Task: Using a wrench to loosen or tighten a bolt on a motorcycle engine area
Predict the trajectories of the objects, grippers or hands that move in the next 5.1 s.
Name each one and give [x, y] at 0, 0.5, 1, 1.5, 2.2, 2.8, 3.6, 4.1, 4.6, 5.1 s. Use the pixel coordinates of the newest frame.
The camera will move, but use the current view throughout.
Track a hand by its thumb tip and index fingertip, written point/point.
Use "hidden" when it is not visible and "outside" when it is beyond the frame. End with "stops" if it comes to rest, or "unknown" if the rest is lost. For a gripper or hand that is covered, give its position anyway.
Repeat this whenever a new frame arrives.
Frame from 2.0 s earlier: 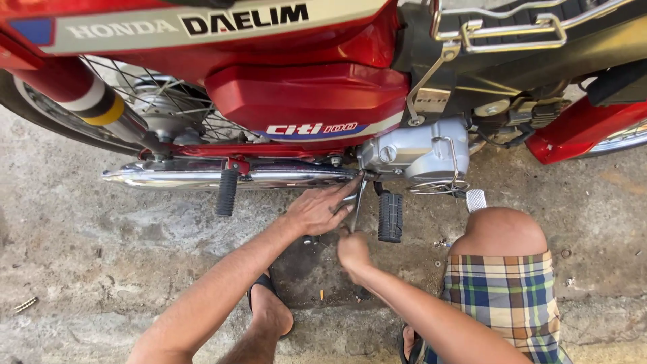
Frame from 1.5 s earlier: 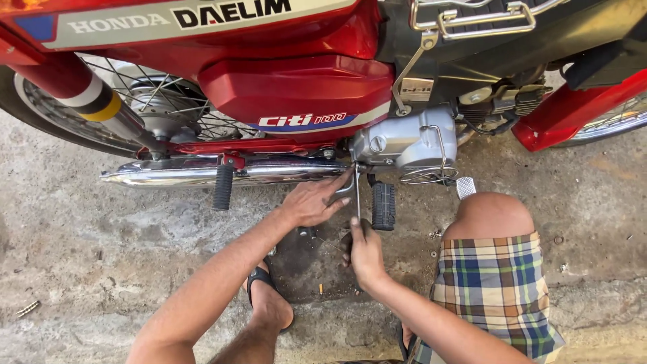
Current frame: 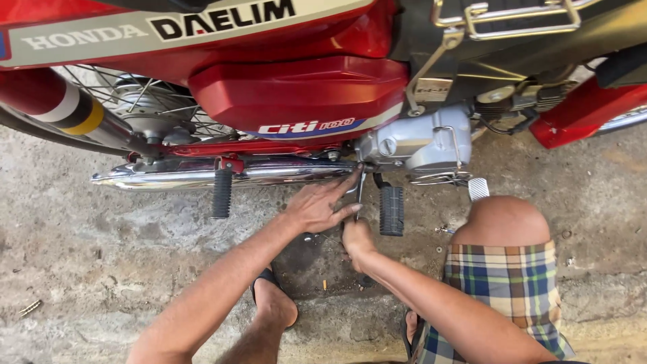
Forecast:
left hand: [357, 208]/[359, 171] [355, 216]/[355, 177] [362, 218]/[359, 174] [360, 210]/[358, 171] [349, 206]/[348, 178] [352, 206]/[357, 175] [355, 213]/[356, 173] [357, 203]/[339, 202] [374, 203]/[346, 204] [366, 208]/[341, 207]
right hand: [345, 219]/[340, 233] [340, 221]/[337, 236] [363, 223]/[351, 233] [365, 220]/[349, 236] [347, 211]/[342, 229] [348, 213]/[339, 234] [371, 231]/[357, 231] [367, 228]/[349, 233] [355, 217]/[356, 233] [354, 217]/[356, 233]

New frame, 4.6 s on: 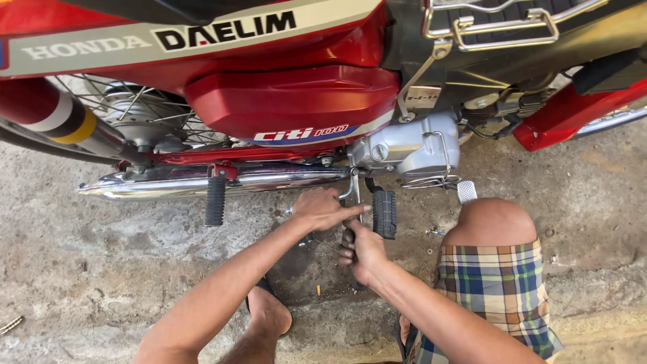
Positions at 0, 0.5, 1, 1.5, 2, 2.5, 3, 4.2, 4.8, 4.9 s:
metal wrench: [360, 204] [355, 200] [350, 198] [350, 201] [344, 210] [428, 208] [426, 192] [423, 197] stops
chrome kick-start lever: [341, 197] [339, 192] [337, 192] [339, 197] [327, 199] [324, 199] [324, 193] [320, 196] stops
left hand: [365, 204]/[337, 205] [357, 209]/[333, 208] [359, 206]/[332, 203] [359, 211]/[335, 207] [327, 187]/[333, 196] [325, 209]/[319, 206] [318, 201]/[319, 206] [312, 196]/[316, 199] [325, 244]/[314, 243] [338, 244]/[323, 243]
right hand: [347, 219]/[349, 234] [346, 219]/[347, 234] [336, 213]/[336, 230] [335, 215]/[334, 233] [338, 229]/[340, 254] [403, 203]/[382, 218] [400, 199]/[379, 218] stops

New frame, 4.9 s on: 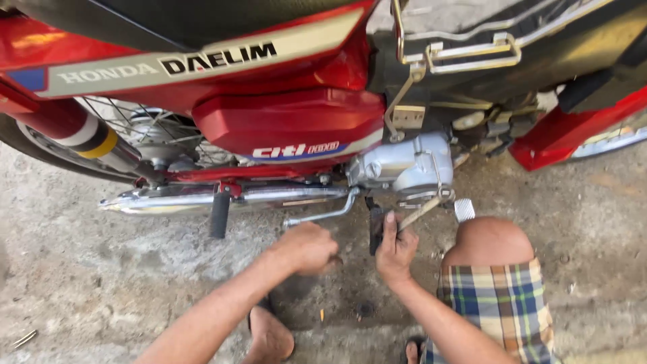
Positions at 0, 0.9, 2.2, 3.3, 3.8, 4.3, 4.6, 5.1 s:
metal wrench: [419, 213] [427, 221] [413, 221] [371, 217] [362, 203] [359, 200] [354, 214] [353, 208]
chrome kick-start lever: [321, 216] [321, 225] [320, 217] [342, 216] [338, 220] [334, 221] stops
left hand: [338, 261]/[324, 260] [323, 267]/[315, 262] [316, 230]/[303, 240] [337, 245]/[340, 213] [332, 242]/[335, 201] [334, 228]/[344, 196] stops
right hand: [396, 216]/[379, 236] [399, 217]/[380, 235] [400, 222]/[388, 232] [378, 234]/[385, 227] [373, 210]/[375, 215] [367, 202]/[379, 216] [355, 227]/[358, 247] [354, 209]/[357, 228]

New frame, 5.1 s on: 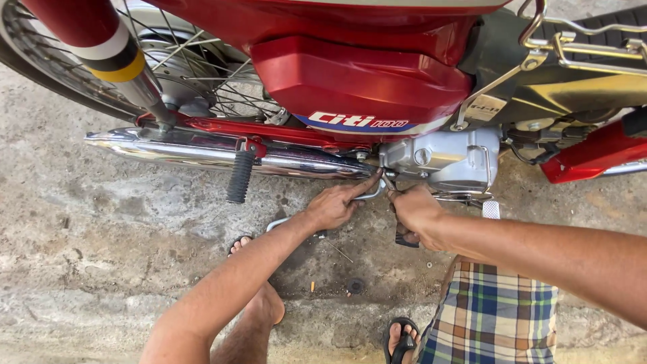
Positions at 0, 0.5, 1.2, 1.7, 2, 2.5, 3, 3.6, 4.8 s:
left hand: [359, 203]/[378, 174] [359, 204]/[378, 176] [360, 205]/[377, 178] [360, 205]/[377, 177] [362, 204]/[378, 177] [364, 206]/[379, 176] [362, 208]/[376, 176] [362, 206]/[376, 176] [361, 205]/[351, 209]
right hand: [392, 192]/[394, 213] [394, 199]/[393, 216] [383, 199]/[389, 214] [389, 203]/[389, 221] [388, 203]/[389, 224] [380, 199]/[388, 219] [377, 204]/[387, 214] [399, 186]/[403, 195] [390, 206]/[396, 200]

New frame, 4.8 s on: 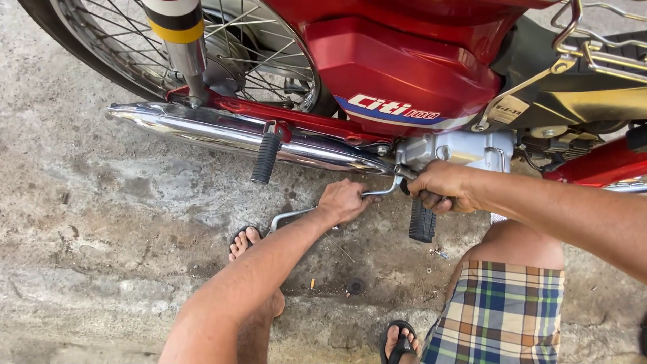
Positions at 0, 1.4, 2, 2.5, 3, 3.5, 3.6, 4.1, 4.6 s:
metal wrench: [409, 174] [445, 207] [441, 207] [439, 208] [432, 199] [443, 202] [445, 204] [444, 202] [439, 196]
chrome kick-start lever: [370, 193] [377, 183] [378, 180] [404, 166] [366, 181] [369, 183] [371, 182] [370, 184] [368, 179]
left hand: [374, 198]/[362, 202] [375, 180]/[359, 196] [376, 180]/[361, 193] [440, 213]/[403, 205] [383, 243]/[366, 242] [370, 238]/[360, 244] [374, 241]/[364, 248] [363, 233]/[356, 243] [373, 238]/[363, 247]
right hand: [409, 196]/[416, 190] [418, 222]/[429, 228] [413, 222]/[431, 228] [417, 223]/[439, 209] [414, 216]/[433, 217] [415, 221]/[436, 214] [413, 220]/[435, 215] [412, 220]/[432, 221] [411, 222]/[431, 222]

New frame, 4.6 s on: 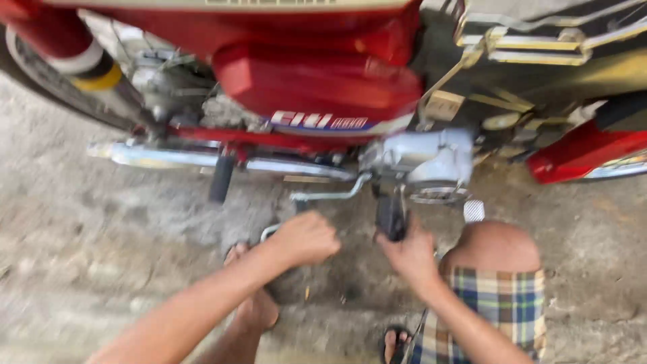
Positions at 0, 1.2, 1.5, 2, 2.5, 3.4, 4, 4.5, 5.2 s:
metal wrench: [402, 206] [396, 201] [404, 207] [393, 207] [391, 198] [397, 215] [386, 194] [356, 217] [362, 217]
chrome kick-start lever: [327, 196] [343, 200] [327, 198] [328, 199] [327, 193] [340, 204] [350, 199] [354, 190] [357, 190]
left hand: [336, 254]/[325, 265] [338, 220]/[334, 217] [335, 237]/[330, 234] [333, 252]/[322, 249] [343, 257]/[330, 254] [343, 254]/[329, 255] [337, 217]/[346, 205] [327, 212]/[355, 183] [326, 207]/[369, 180]
right hand: [374, 235]/[398, 234] [389, 214]/[393, 216] [390, 227]/[398, 228] [371, 233]/[390, 232] [377, 228]/[395, 226] [379, 229]/[398, 230] [400, 205]/[402, 196] [351, 235]/[356, 222] [356, 239]/[351, 232]

